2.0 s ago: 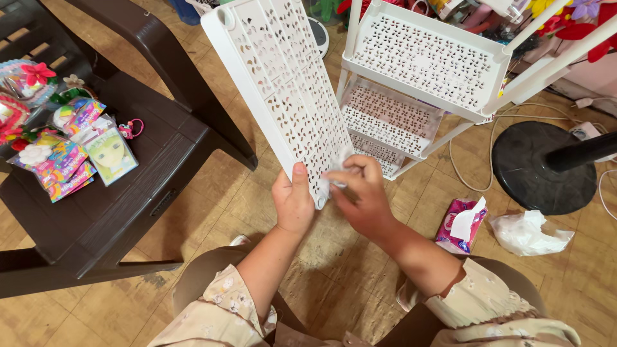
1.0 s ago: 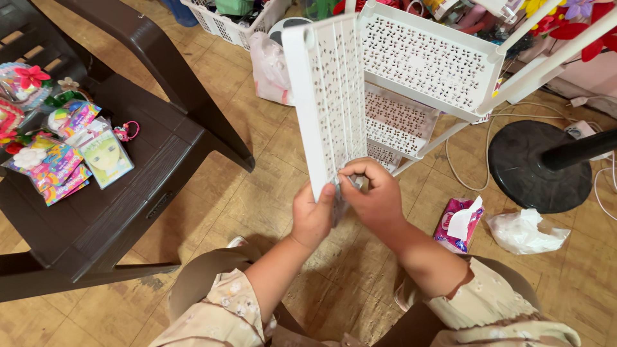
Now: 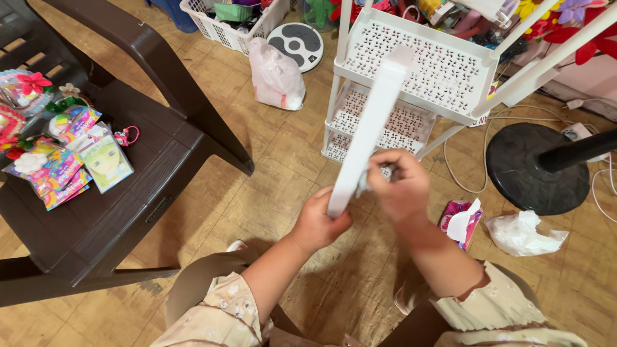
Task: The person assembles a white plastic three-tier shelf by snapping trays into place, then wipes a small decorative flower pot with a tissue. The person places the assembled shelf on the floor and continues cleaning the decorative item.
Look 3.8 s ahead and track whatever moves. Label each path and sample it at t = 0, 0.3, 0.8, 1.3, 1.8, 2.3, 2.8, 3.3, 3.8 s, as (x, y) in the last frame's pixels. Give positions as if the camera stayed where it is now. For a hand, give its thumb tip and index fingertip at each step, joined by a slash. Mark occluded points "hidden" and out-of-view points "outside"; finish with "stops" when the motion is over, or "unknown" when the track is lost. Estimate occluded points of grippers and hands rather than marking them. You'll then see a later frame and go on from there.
white perforated plastic tray: (370, 130) (385, 141) (394, 164) (317, 98) (303, 97) (319, 97) (351, 114) (381, 143) (385, 152)
small crumpled white tissue: (366, 180) (388, 168) (442, 152) (393, 168) (344, 193) (343, 193) (352, 185) (385, 170) (396, 164)
left hand: (348, 215)/(350, 200) (355, 219)/(357, 208) (349, 230)/(350, 210) (313, 181)/(316, 167) (312, 177)/(314, 166) (323, 186)/(325, 172) (337, 196)/(340, 184) (346, 221)/(349, 211) (344, 225)/(348, 213)
right hand: (369, 166)/(374, 160) (395, 154)/(396, 147) (454, 129)/(459, 125) (399, 149)/(399, 145) (341, 188)/(342, 181) (343, 185)/(347, 179) (359, 172)/(367, 164) (392, 150)/(401, 143) (412, 139)/(423, 133)

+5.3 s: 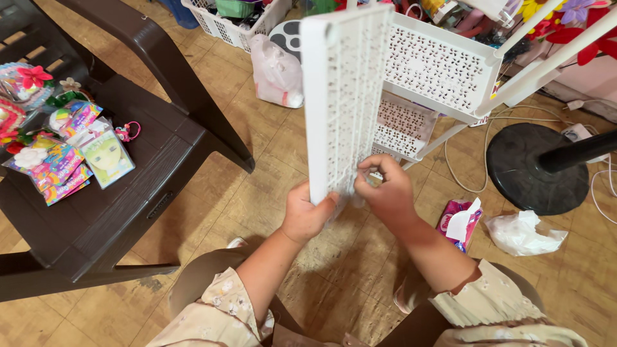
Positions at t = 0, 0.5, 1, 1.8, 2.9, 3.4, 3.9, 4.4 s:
white perforated plastic tray: (344, 104) (371, 142) (398, 172) (303, 97) (337, 113) (372, 136) (382, 150) (378, 165)
small crumpled white tissue: (355, 188) (382, 173) (445, 146) (380, 168) (366, 179) (387, 165) (413, 152) (436, 139)
left hand: (334, 196)/(339, 186) (346, 222)/(351, 212) (350, 241)/(350, 232) (300, 186)/(304, 171) (319, 199)/(325, 186) (332, 222)/(339, 210) (333, 229)/(342, 215) (327, 230)/(338, 215)
right hand: (359, 175)/(363, 166) (390, 151)/(401, 144) (464, 116)/(479, 115) (387, 155)/(392, 148) (370, 164)/(378, 156) (394, 145)/(407, 138) (426, 135)/(438, 131) (451, 119)/(465, 119)

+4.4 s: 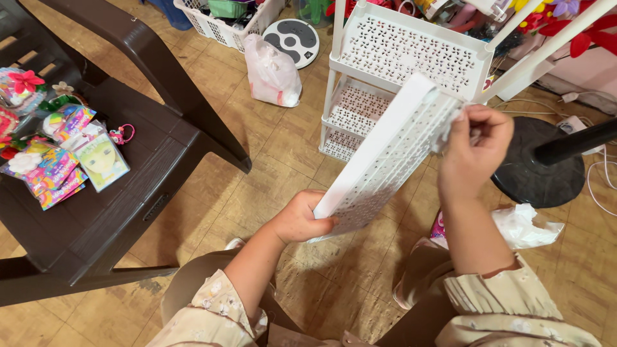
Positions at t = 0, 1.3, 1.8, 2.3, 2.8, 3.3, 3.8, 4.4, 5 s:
white perforated plastic tray: (386, 159) (352, 105) (307, 92) (306, 90) (342, 94) (342, 96) (330, 104) (376, 118) (383, 142)
small crumpled white tissue: (444, 133) (318, 203) (321, 200) (319, 200) (343, 177) (336, 191) (379, 154) (368, 166) (395, 163)
left hand: (333, 223)/(344, 208) (297, 164)/(324, 177) (269, 150)/(301, 141) (291, 164)/(309, 156) (317, 179)/(327, 171) (322, 176)/(333, 176) (324, 184)/(327, 173) (350, 202)/(352, 196) (352, 216)/(355, 209)
right hand: (461, 113)/(475, 113) (320, 207)/(317, 198) (320, 198)/(321, 194) (321, 197)/(324, 190) (341, 169)/(349, 164) (332, 179)/(332, 173) (386, 130)/(385, 128) (366, 155)/(370, 150) (388, 148)/(395, 144)

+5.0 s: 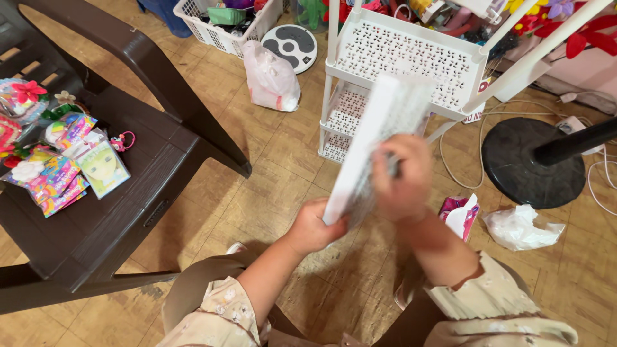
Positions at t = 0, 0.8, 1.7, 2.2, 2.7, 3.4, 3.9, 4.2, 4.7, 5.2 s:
white perforated plastic tray: (374, 145) (390, 170) (356, 141) (318, 175) (319, 181) (317, 178) (317, 176) (319, 171) (318, 178) (331, 209)
small crumpled white tissue: (386, 166) (459, 113) (400, 154) (357, 152) (336, 183) (335, 182) (344, 183) (343, 179) (335, 184) (354, 180)
left hand: (346, 220)/(349, 213) (337, 238)/(341, 230) (307, 207)/(315, 179) (298, 179)/(314, 163) (313, 180)/(324, 174) (320, 178)/(324, 178) (323, 183)/(327, 178) (328, 185)/(329, 180) (312, 180)/(323, 178) (291, 208)/(327, 205)
right hand: (379, 152)/(385, 148) (467, 110)/(475, 106) (396, 124)/(384, 110) (358, 155)/(357, 147) (328, 182)/(327, 173) (329, 186)/(330, 173) (337, 180)/(335, 174) (338, 176)/(337, 175) (342, 185)/(342, 181) (364, 173)/(361, 172)

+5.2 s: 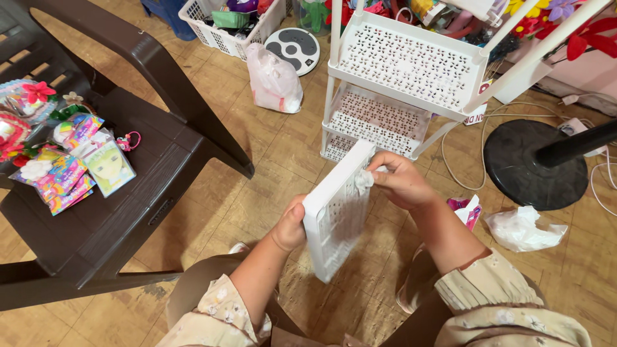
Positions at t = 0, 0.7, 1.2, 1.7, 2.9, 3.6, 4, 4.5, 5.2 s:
white perforated plastic tray: (338, 207) (333, 204) (331, 182) (316, 180) (369, 200) (326, 203) (333, 195) (331, 174) (328, 172)
small crumpled white tissue: (362, 179) (353, 170) (356, 176) (355, 178) (418, 127) (348, 166) (345, 175) (356, 176) (349, 174)
left hand: (299, 205)/(334, 204) (329, 180)/(343, 188) (340, 189)/(338, 197) (342, 192)/(337, 195) (338, 275)/(344, 269) (327, 167)/(339, 173) (322, 171)/(336, 172) (338, 177)/(340, 174) (332, 176)/(335, 172)
right hand: (372, 173)/(369, 171) (360, 169)/(359, 164) (351, 174)/(352, 171) (354, 176)/(360, 173) (413, 130)/(415, 122) (354, 171)/(356, 159) (342, 179)/(341, 168) (349, 179)/(355, 174) (344, 177)/(344, 165)

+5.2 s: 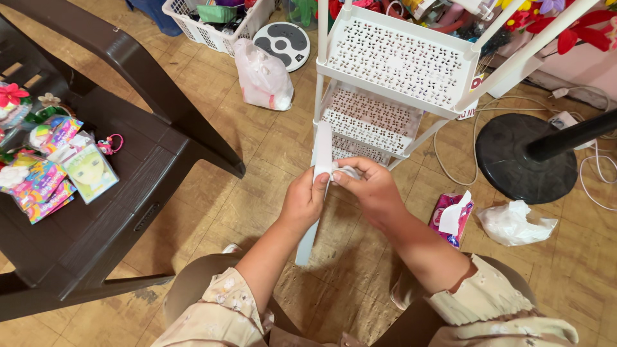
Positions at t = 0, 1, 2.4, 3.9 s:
white perforated plastic tray: (321, 172) (323, 181) (316, 198) (325, 183)
small crumpled white tissue: (342, 173) (347, 186) (346, 165) (392, 138)
left hand: (326, 175)/(329, 170) (329, 184)/(330, 182) (317, 174)/(331, 176) (285, 208)/(289, 187)
right hand: (338, 175)/(337, 164) (343, 183)/(342, 180) (349, 169)/(351, 162) (387, 132)/(394, 131)

